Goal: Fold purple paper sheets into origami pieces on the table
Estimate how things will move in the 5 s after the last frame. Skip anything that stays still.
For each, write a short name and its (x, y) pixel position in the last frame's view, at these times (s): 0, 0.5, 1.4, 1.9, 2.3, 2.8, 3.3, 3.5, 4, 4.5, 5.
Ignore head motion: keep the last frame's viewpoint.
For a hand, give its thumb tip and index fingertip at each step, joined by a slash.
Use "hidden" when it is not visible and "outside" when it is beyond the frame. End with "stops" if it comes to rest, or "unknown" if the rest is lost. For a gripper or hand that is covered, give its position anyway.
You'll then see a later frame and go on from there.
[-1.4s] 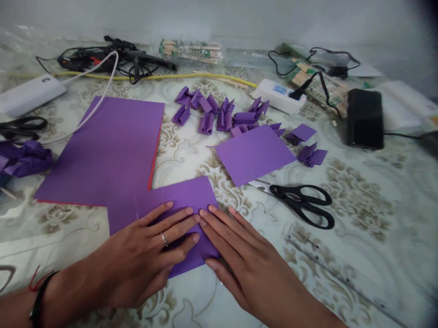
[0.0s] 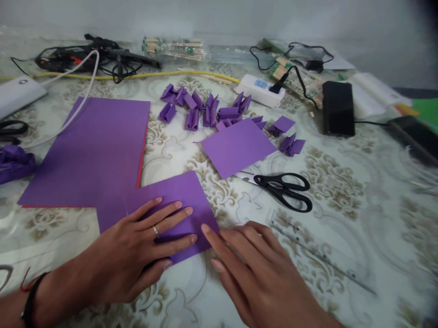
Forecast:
creased purple paper sheet: (159, 221) (158, 222) (160, 223) (160, 224) (161, 223) (162, 223) (163, 226) (162, 227) (157, 232) (153, 231) (156, 228)
left hand: (168, 254)/(199, 239) (170, 258)/(195, 242) (174, 265)/(200, 247) (171, 262)/(199, 249) (168, 263)/(193, 246) (164, 259)/(184, 243) (162, 255)/(181, 242) (163, 256)/(189, 233) (165, 267)/(192, 242) (113, 242)/(124, 211) (118, 254)/(135, 238)
right hand: (218, 254)/(203, 228) (194, 245)/(184, 234) (216, 241)/(213, 213) (208, 245)/(200, 217) (189, 254)/(179, 216) (171, 262)/(167, 220) (152, 269)/(146, 224) (139, 276)/(134, 227) (88, 305)/(95, 244) (161, 251)/(143, 233) (163, 250)/(145, 233)

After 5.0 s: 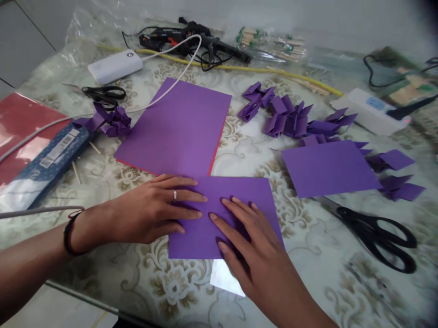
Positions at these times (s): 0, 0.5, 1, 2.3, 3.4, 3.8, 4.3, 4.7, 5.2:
creased purple paper sheet: (223, 217) (223, 219) (224, 216) (220, 217) (242, 278) stops
left hand: (186, 225)/(200, 218) (190, 241)/(210, 222) (171, 253)/(223, 245) (187, 254)/(228, 256) (215, 257)/(239, 232) (209, 254)/(242, 225) (206, 248)/(250, 238) stops
right hand: (223, 239)/(210, 217) (224, 237)/(210, 214) (233, 248)/(230, 251) (314, 259)/(306, 260) (262, 240)/(225, 220) (246, 221)/(232, 210) (259, 234)/(249, 231) (281, 257)/(269, 255) (319, 297)/(299, 291)

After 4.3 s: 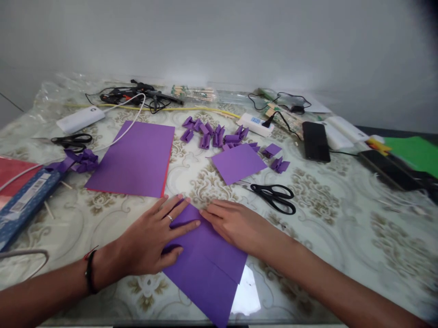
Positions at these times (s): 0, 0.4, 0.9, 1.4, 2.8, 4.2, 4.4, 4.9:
creased purple paper sheet: (201, 256) (200, 257) (201, 256) (202, 255) (190, 258) (190, 237) (184, 234) (181, 247)
left hand: (175, 244)/(200, 224) (175, 244)/(200, 223) (176, 242)/(200, 223) (176, 243)/(197, 223) (161, 227)/(176, 220) (163, 235)/(171, 223) (172, 258)/(190, 238) (148, 264)/(158, 271)
right hand: (207, 219)/(202, 220) (223, 231)/(218, 233) (249, 249)/(239, 251) (273, 260)/(252, 255) (214, 274)/(202, 240) (237, 233)/(241, 220) (220, 250)/(219, 223) (200, 251)/(196, 223)

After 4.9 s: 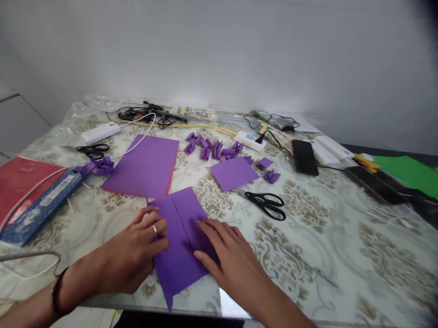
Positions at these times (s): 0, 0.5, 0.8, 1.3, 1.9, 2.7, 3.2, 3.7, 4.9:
creased purple paper sheet: (183, 241) (176, 249) (182, 250) (193, 237) (191, 236) (187, 243) (189, 242) (187, 242) (193, 235)
left hand: (155, 252)/(163, 258) (129, 287)/(163, 276) (141, 284)/(156, 274) (148, 250)/(152, 255) (164, 274)/(193, 269) (182, 278)/(196, 259) (171, 276)/(194, 257) (173, 271)/(188, 246) (209, 219)/(215, 203)
right hand: (199, 247)/(196, 223) (210, 282)/(183, 272) (236, 279)/(227, 295) (244, 268)/(245, 276) (240, 248)/(238, 236) (216, 233)/(209, 234) (216, 252)/(204, 240) (222, 256)/(211, 232) (232, 213)/(230, 207)

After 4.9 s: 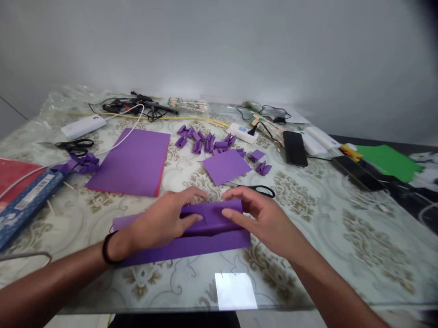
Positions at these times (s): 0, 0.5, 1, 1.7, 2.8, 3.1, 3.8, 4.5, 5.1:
creased purple paper sheet: (183, 233) (194, 209) (198, 197) (186, 181) (193, 160) (188, 179) (182, 247) (180, 253) (180, 255)
left hand: (200, 215)/(206, 198) (201, 172)/(190, 175) (196, 149)/(183, 125) (172, 119)/(181, 115) (188, 123)/(184, 131) (192, 128)/(191, 135) (169, 211)/(180, 208) (166, 252)/(187, 239) (164, 262)/(187, 255)
right hand: (223, 209)/(221, 201) (213, 186)/(223, 195) (233, 149)/(262, 148) (226, 126)/(218, 125) (212, 125)/(209, 129) (206, 129)/(204, 142) (194, 208)/(189, 189) (204, 304)/(184, 274) (204, 293)/(184, 277)

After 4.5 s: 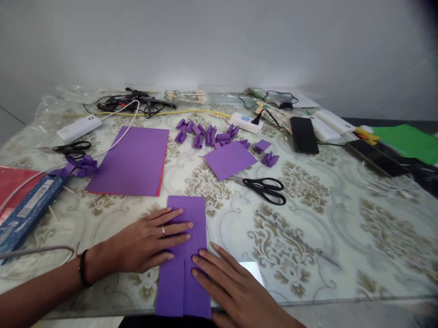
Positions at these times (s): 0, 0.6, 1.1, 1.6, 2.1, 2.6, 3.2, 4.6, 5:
creased purple paper sheet: (185, 253) (186, 255) (186, 234) (188, 227) (188, 227) (188, 227) (183, 231) (188, 219) (187, 220)
left hand: (170, 253)/(191, 238) (170, 263)/(192, 255) (163, 248)/(185, 251) (175, 239)/(189, 234) (177, 245)/(191, 235) (181, 254)/(195, 236) (190, 253)/(196, 234) (182, 237)/(195, 205) (186, 239)/(195, 206)
right hand: (213, 304)/(191, 274) (212, 293)/(190, 278) (210, 266)/(197, 248) (207, 245)/(197, 234) (207, 245)/(199, 232) (207, 251)/(199, 231) (207, 232)/(195, 212) (199, 231)/(198, 204) (196, 234)/(194, 203)

